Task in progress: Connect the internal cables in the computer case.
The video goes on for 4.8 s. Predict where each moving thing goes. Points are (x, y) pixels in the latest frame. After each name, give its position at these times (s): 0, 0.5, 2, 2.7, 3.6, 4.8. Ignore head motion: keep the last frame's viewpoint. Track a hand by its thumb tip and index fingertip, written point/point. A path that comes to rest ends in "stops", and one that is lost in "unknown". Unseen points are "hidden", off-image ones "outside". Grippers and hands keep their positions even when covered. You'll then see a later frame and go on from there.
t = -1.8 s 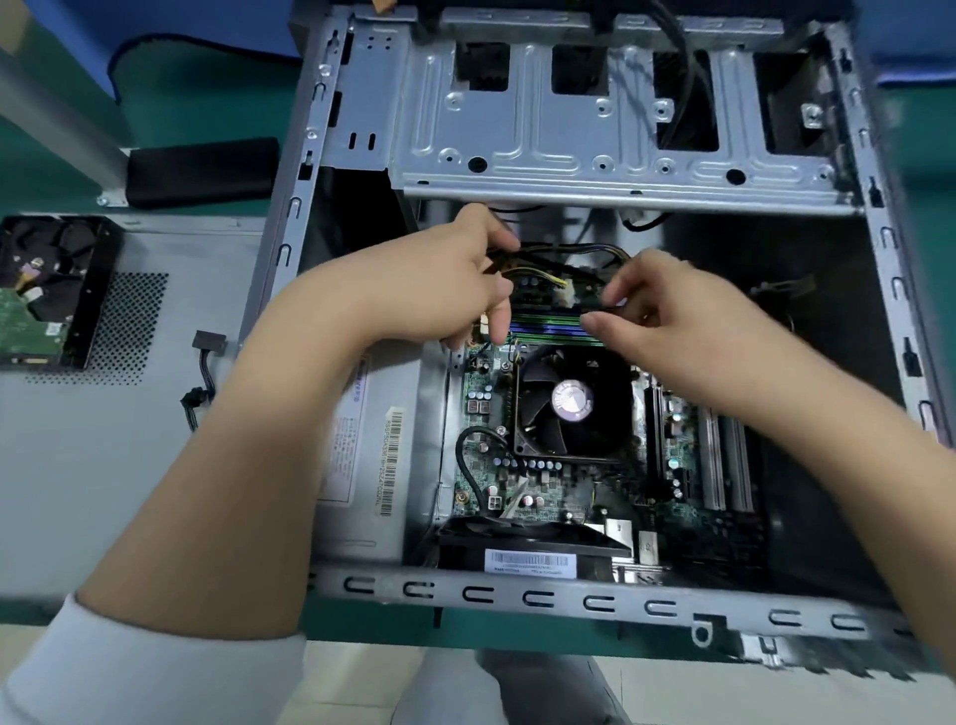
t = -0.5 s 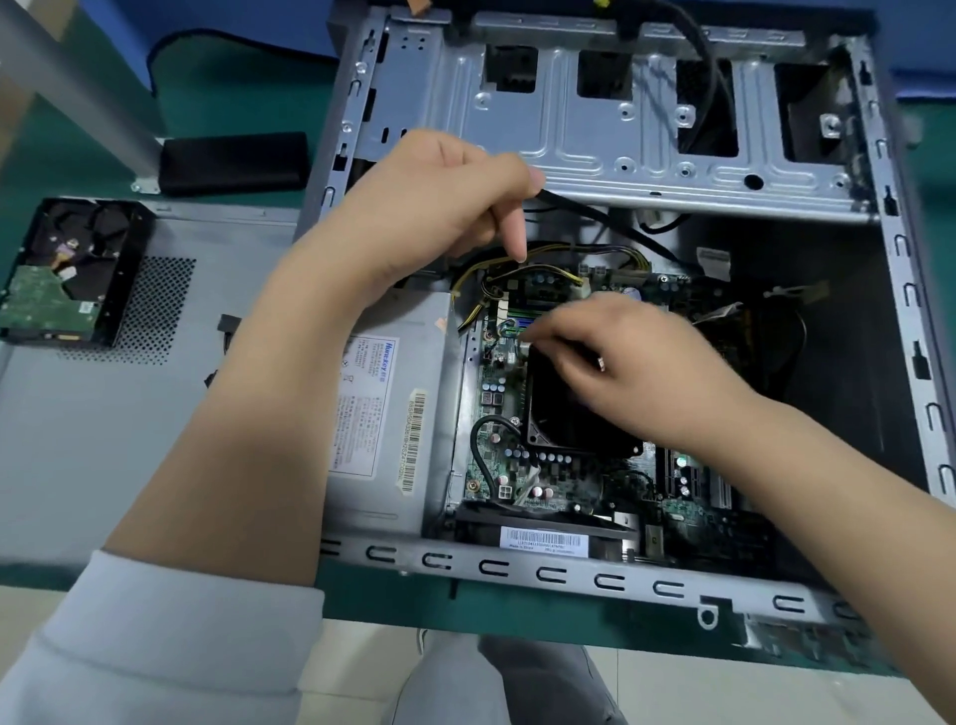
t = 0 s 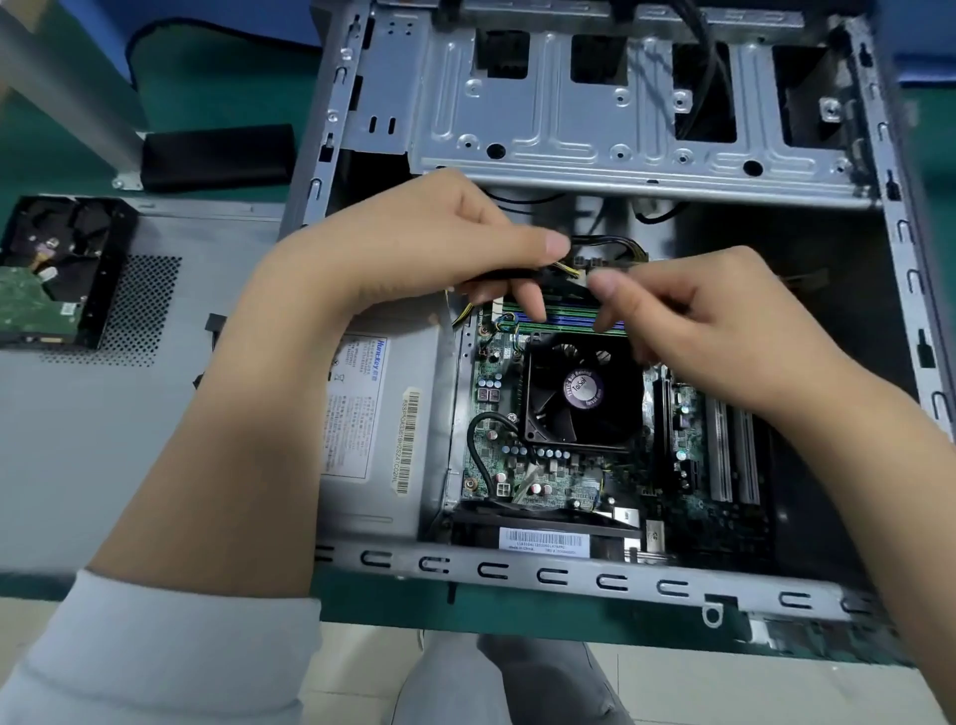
yellow and black power cable with white plug: (563, 268) (563, 268) (563, 268) (521, 250) (470, 371) (443, 349)
black cable with small green plug: (523, 275) (486, 329) hidden hidden hidden hidden
left hand: (578, 253)/(546, 310) (514, 303)/(490, 342) (492, 369)/(502, 391) (455, 221)/(398, 293) (457, 224)/(391, 285) (456, 222)/(400, 280)
right hand: (595, 270)/(610, 335) (632, 330)/(666, 340) (653, 431)/(645, 402) (543, 281)/(560, 269) (512, 434)/(465, 433) (493, 436)/(496, 453)

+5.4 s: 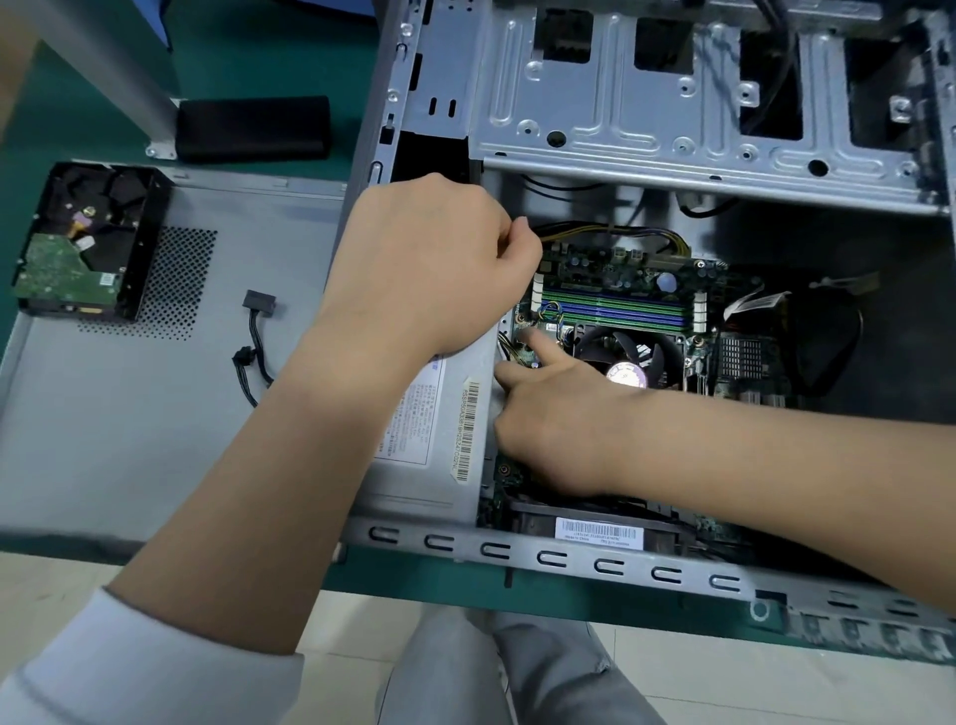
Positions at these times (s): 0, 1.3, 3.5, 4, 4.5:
yellow and black power cable with white plug: (505, 345) (506, 347) (530, 397) stops
black cable with small green plug: hidden hidden hidden (579, 238) (594, 298)
right hand: (534, 432)/(520, 442) (533, 433)/(539, 445) (529, 226)/(554, 204) (574, 278)/(604, 243) (632, 307)/(631, 287)

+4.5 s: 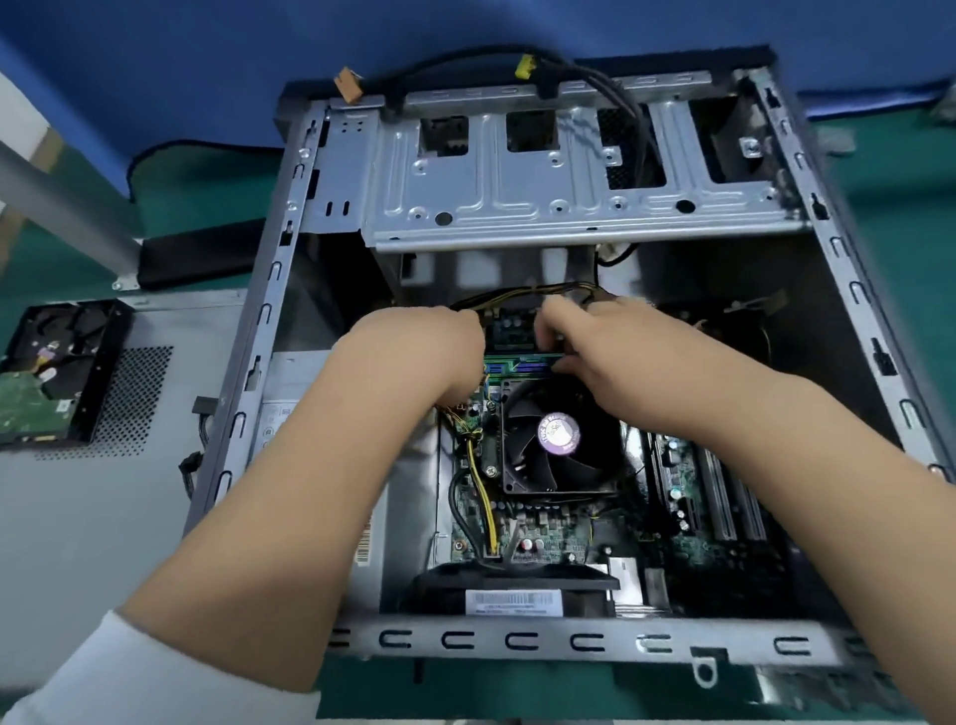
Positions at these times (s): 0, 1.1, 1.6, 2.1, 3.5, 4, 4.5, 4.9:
black cable with small green plug: (520, 354) (493, 343) (466, 320) (459, 319) (456, 320) (458, 319) stops
left hand: (449, 356)/(456, 334) (440, 326)/(436, 334) (413, 340)/(428, 347) (423, 343)/(430, 335) (433, 355)/(434, 350) (444, 358)/(437, 352) (452, 351)/(430, 355) (440, 329)/(416, 340)
right hand: (556, 357)/(546, 339) (517, 339)/(510, 341) (478, 309)/(474, 312) (452, 327)/(459, 322) (472, 322)/(464, 313) (456, 320)/(463, 317) (464, 329)/(472, 329) (468, 333)/(472, 327)

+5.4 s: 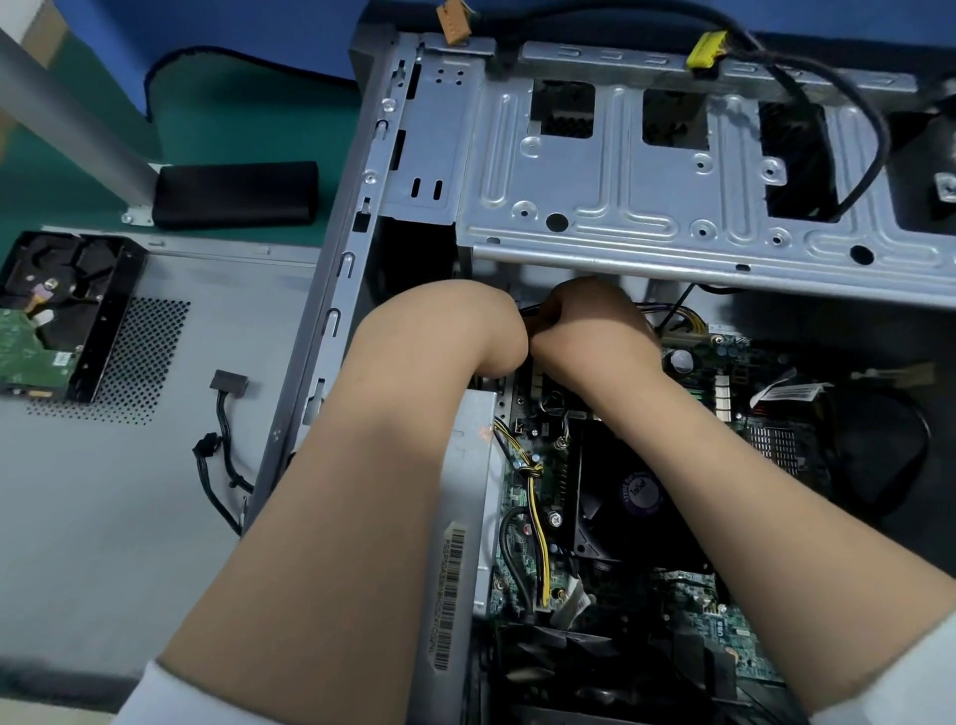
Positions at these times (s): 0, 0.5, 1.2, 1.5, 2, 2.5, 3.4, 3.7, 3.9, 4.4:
black cable with yellow plug: (707, 49) (707, 49) (707, 49) (707, 49) (707, 49) (707, 49) (704, 51) (640, 76) (648, 70) (677, 123)
black cable with orange plug: (454, 21) (454, 21) (454, 21) (454, 21) (454, 21) (454, 21) (454, 28) (420, 42) (422, 50) (437, 80)
left hand: (497, 342)/(489, 352) (506, 341)/(491, 358) (501, 336)/(488, 355) (525, 344)/(495, 362) (544, 355)/(495, 407) (557, 347)/(515, 422) (543, 365)/(507, 441) (535, 359)/(504, 432) (534, 363)/(508, 434) (686, 406)/(644, 364)
right hand: (528, 334)/(541, 339) (530, 339)/(535, 322) (554, 329)/(547, 330) (539, 354)/(529, 341) (929, 451)/(887, 417) (922, 454)/(869, 426) (868, 98)/(859, 114) (754, 147)/(757, 117) (764, 165)/(760, 169) (826, 207)/(807, 179)

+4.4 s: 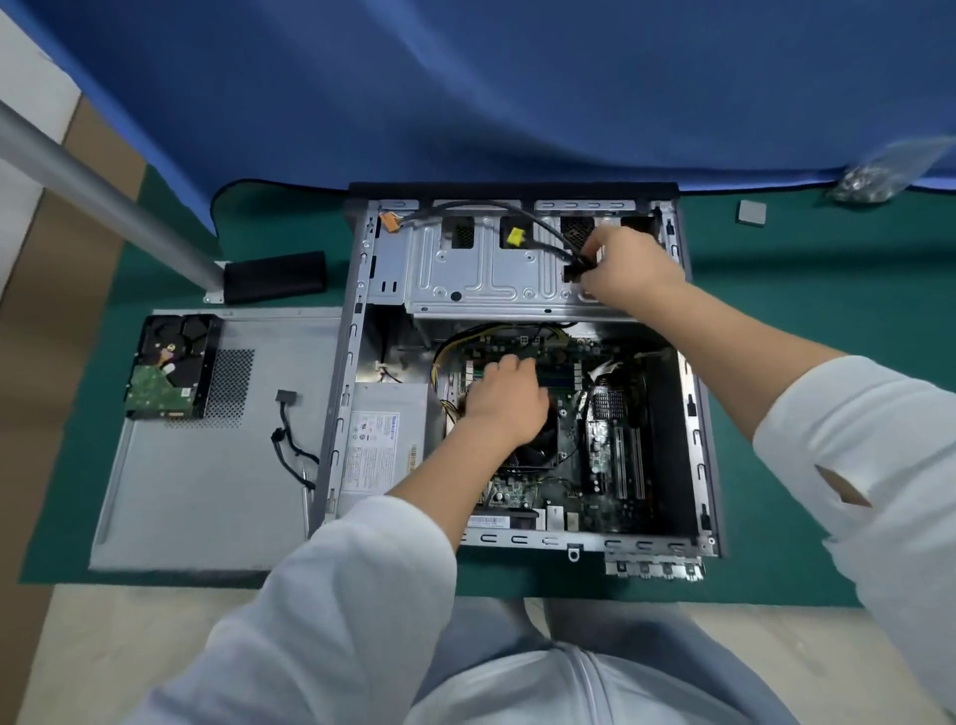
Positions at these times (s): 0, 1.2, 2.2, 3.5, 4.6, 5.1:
black cable with yellow plug: (515, 236) (562, 240) (516, 354) (555, 341) (496, 403) (471, 331)
black cable with orange plug: (390, 223) (412, 206) (693, 161) (600, 146) (563, 362) (504, 430)
left hand: (542, 382)/(527, 361) (573, 352)/(571, 343) (518, 371)/(525, 376) (561, 345)/(579, 359) (516, 372)/(518, 368) (489, 346)/(501, 350)
right hand: (588, 276)/(579, 262) (579, 269)/(594, 281) (610, 232)/(611, 235) (591, 235)/(605, 244) (568, 375)/(561, 359) (527, 443)/(498, 421)

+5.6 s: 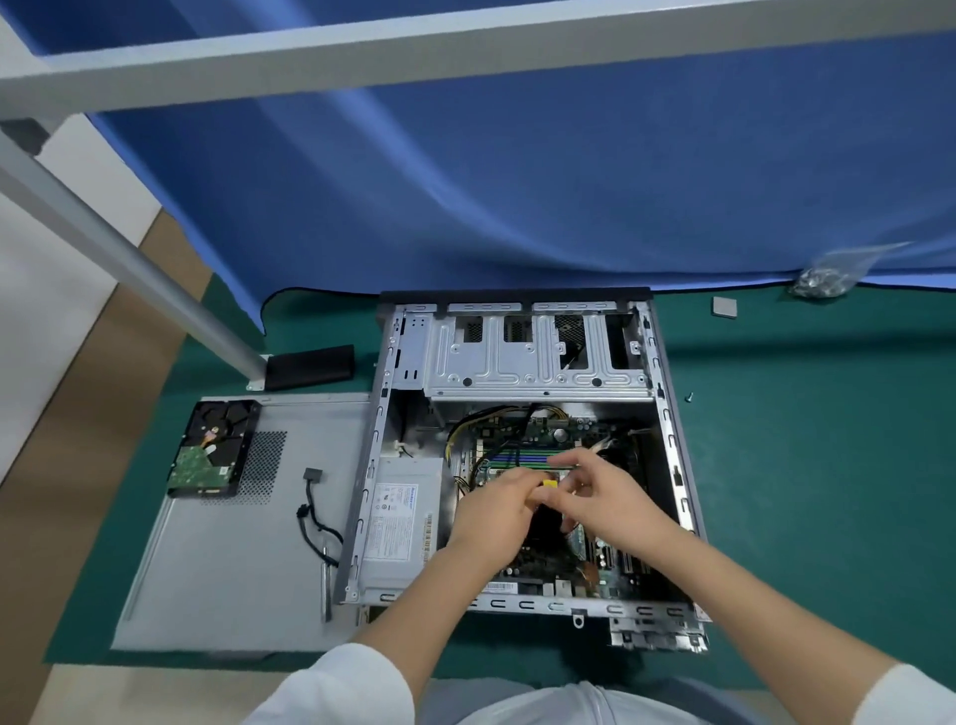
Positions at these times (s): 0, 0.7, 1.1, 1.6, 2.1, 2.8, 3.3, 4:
black cable with yellow plug: (550, 484) (656, 457) (657, 464) (664, 461) (657, 464) (643, 461) (608, 465) (616, 463)
black cable with orange plug: (590, 573) (547, 573) (619, 580) (623, 587) stops
left hand: (527, 490)/(548, 471) (467, 505)/(487, 497) (562, 485)/(563, 448) (587, 488)/(599, 437) (573, 489)/(593, 455) (563, 461)/(560, 453) (601, 456)/(608, 433) (587, 453)/(616, 456)
right hand: (535, 489)/(545, 466) (646, 462)/(644, 461) (641, 465)/(643, 461) (649, 459)/(651, 455) (642, 464)/(646, 460) (626, 459)/(621, 454) (655, 510)/(637, 501) (650, 501)/(638, 487)

